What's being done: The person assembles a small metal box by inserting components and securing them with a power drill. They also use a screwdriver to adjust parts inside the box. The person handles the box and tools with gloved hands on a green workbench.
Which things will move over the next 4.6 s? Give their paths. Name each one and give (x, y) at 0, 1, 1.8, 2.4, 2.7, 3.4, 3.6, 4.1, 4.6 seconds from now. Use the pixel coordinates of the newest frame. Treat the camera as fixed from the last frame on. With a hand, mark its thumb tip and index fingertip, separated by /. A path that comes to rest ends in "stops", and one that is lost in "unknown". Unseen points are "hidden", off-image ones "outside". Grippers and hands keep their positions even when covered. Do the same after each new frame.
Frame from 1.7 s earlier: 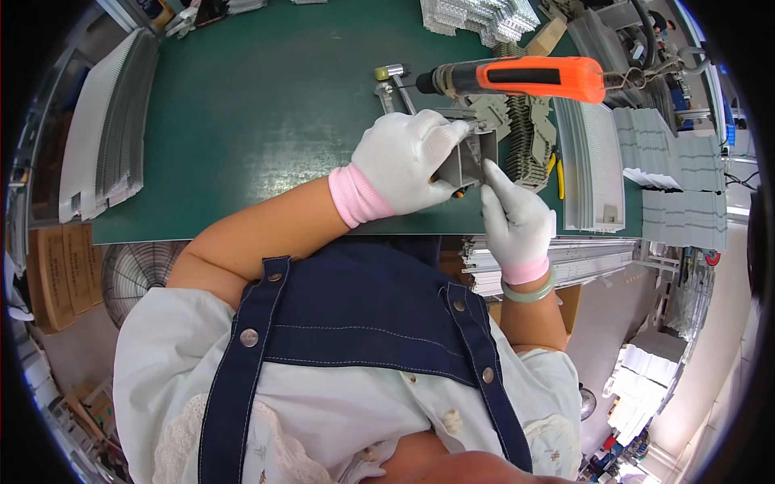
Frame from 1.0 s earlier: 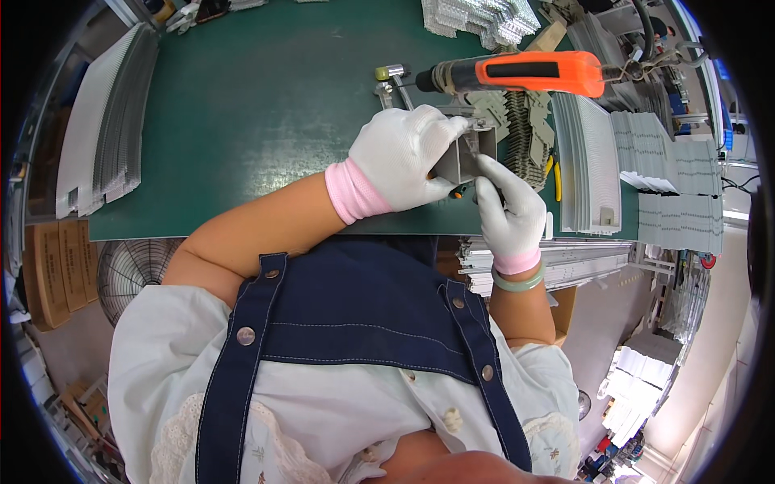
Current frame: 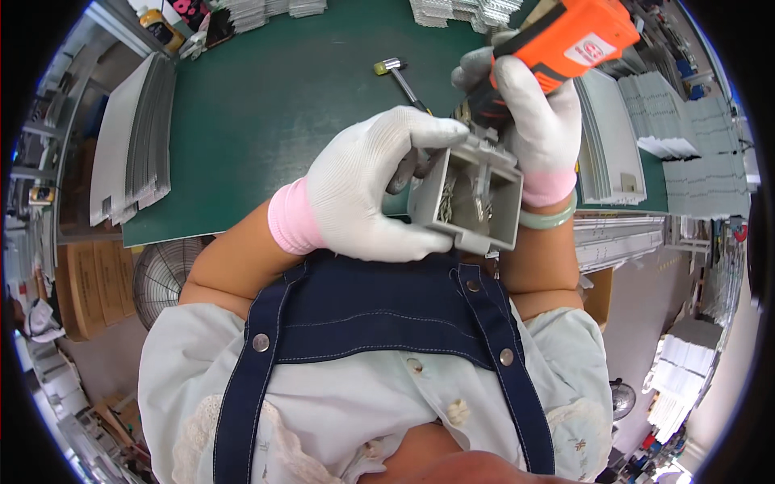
gray screw feeder box: (472, 197) (498, 283) (499, 272) (498, 269) (497, 267) (494, 266) (492, 267) (500, 264) (500, 278)
orange electric screwdriver: (551, 51) (557, 197) (558, 195) (558, 193) (558, 192) (549, 188) (540, 189) (560, 189) (563, 186)
left hand: (427, 248)/(461, 141) (468, 301)/(495, 243) (478, 290)/(494, 235) (476, 289)/(496, 235) (470, 285)/(492, 233) (472, 288)/(487, 240) (474, 288)/(480, 244) (482, 295)/(505, 220) (488, 298)/(522, 241)
right hand: (498, 57)/(484, 49) (528, 205)/(527, 194) (530, 199)/(525, 191) (523, 200)/(526, 195) (522, 201)/(527, 194) (515, 198)/(514, 196) (511, 197)/(510, 195) (532, 197)/(529, 191) (524, 194)/(521, 188)

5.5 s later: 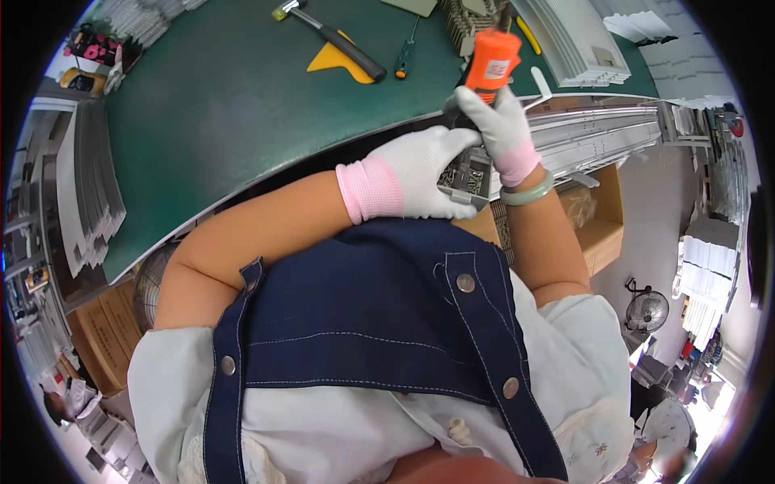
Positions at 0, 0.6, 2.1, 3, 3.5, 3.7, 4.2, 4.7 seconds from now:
gray screw feeder box: (467, 177) (466, 171) (285, 39) (317, 32) (341, 30) (350, 22) (354, 17) (336, 19)
orange electric screwdriver: (488, 70) (508, 57) outside outside stops
left hand: (461, 209)/(477, 145) (462, 212)/(477, 126) (307, 78)/outside (326, 54)/outside (346, 49)/outside (359, 40)/outside (402, 83)/(402, 49) (352, 38)/outside
right hand: (455, 92)/(459, 87) (468, 75)/(465, 71) outside (316, 36)/(311, 27) (348, 44)/(342, 32) (361, 38)/(350, 17) (376, 25)/(367, 19) (343, 30)/(326, 18)

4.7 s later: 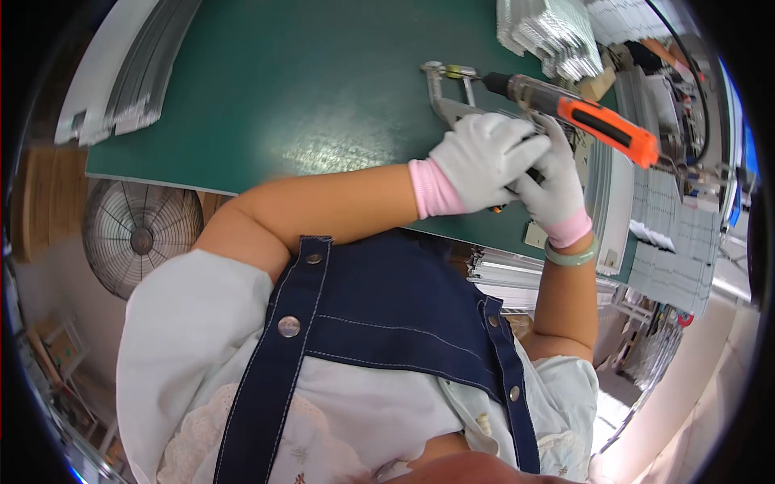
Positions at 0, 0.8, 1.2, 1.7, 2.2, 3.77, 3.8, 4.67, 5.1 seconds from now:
gray screw feeder box: (518, 163) (519, 163) (521, 161) (521, 162) (522, 161) (524, 187) (523, 188) (540, 190) (540, 190)
left hand: (514, 186)/(541, 148) (505, 189)/(541, 138) (509, 189)/(544, 137) (504, 186)/(541, 136) (506, 190)/(540, 134) (511, 209)/(557, 164) (509, 212)/(555, 169) (518, 213)/(557, 162) (524, 211)/(559, 164)
right hand: (511, 171)/(510, 148) (528, 175)/(529, 166) (538, 172)/(536, 159) (514, 198)/(530, 164) (529, 186)/(535, 176) (528, 197)/(531, 192) (526, 202)/(530, 198) (545, 203)/(543, 196) (547, 203)/(550, 191)

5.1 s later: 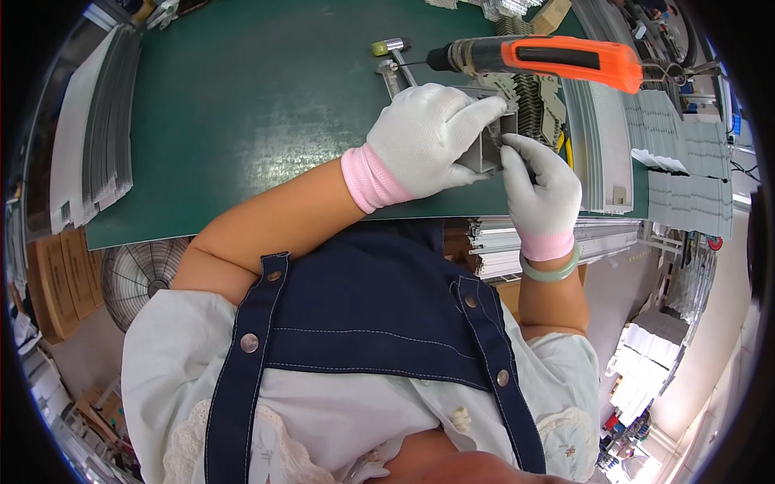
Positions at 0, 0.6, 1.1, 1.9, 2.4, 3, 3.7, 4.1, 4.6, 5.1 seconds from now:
gray screw feeder box: (490, 140) (492, 139) (493, 139) (490, 137) (484, 122) (482, 163) (483, 161) (492, 151) stops
orange electric screwdriver: (542, 58) (542, 58) (542, 58) (542, 58) (547, 25) (546, 61) stops
left hand: (483, 168)/(500, 104) (481, 164)/(500, 101) (481, 165)/(501, 100) (475, 166)/(498, 100) (473, 148)/(503, 73) (476, 182)/(506, 130) (470, 184)/(500, 132) (476, 175)/(496, 114) stops
right hand: (506, 152)/(506, 138) (519, 154)/(519, 145) (517, 156)/(514, 140) (522, 161)/(525, 144) (496, 131)/(490, 109) (483, 166)/(484, 167) (482, 175)/(475, 169) (504, 173)/(500, 153) (507, 170)/(505, 151) (500, 177)/(507, 159)

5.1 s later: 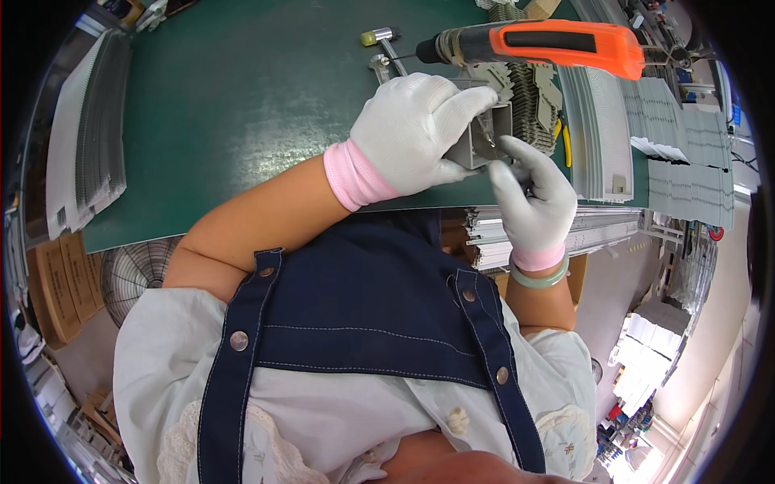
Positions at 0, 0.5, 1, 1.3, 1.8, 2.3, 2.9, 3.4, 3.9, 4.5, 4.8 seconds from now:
gray screw feeder box: (484, 136) (486, 136) (483, 136) (485, 137) (482, 136) (482, 135) (452, 74) (475, 137) (474, 130) (475, 129) (486, 128)
orange electric screwdriver: (538, 42) (538, 42) (538, 42) (538, 42) (538, 42) (538, 42) outside (525, 39) (525, 39) (525, 39) (520, 15)
left hand: (464, 164)/(488, 95) (466, 166)/(486, 96) (467, 165)/(486, 94) (469, 162)/(487, 95) (468, 158)/(488, 96) (465, 163)/(485, 92) (441, 105)/(452, 18) (463, 160)/(483, 98) (462, 157)/(477, 88) (460, 155)/(478, 86) (469, 169)/(492, 68)
right hand: (494, 166)/(501, 147) (501, 145)/(498, 142) (493, 150)/(494, 140) (494, 147)/(502, 140) (489, 161)/(495, 146) (490, 153)/(493, 141) (535, 129)/(529, 105) (489, 131)/(481, 115) (501, 143)/(503, 129) (509, 165)/(502, 138) (572, 102)/(574, 53)

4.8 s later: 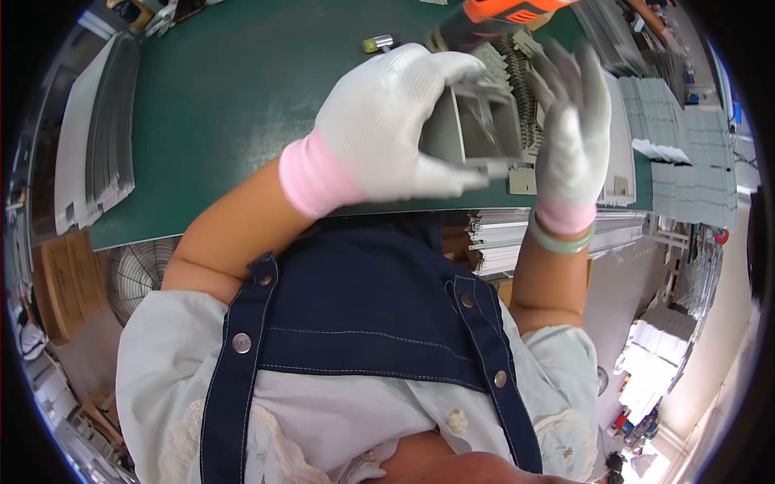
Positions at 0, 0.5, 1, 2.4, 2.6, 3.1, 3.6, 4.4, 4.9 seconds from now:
gray screw feeder box: (477, 126) (477, 188) (483, 128) (511, 168) (503, 114) (522, 142) (532, 177) (548, 292) (521, 286)
orange electric screwdriver: (503, 12) (566, 39) outside (571, 11) outside (572, 6) (610, 44) (637, 203) (595, 204)
left hand: (463, 167)/(480, 66) (440, 244)/(493, 110) (453, 194)/(462, 43) (482, 237)/(490, 78) (495, 167)/(477, 44) (504, 200)/(500, 71) (499, 238)/(522, 113) (507, 312)/(561, 252) (492, 305)/(530, 253)
right hand: (560, 95)/(562, 48) (493, 45)/(495, 37) outside (514, 14)/(506, 15) outside (528, 7)/(516, 10) (560, 36)/(554, 37) (594, 198)/(589, 186) (550, 201)/(549, 195)

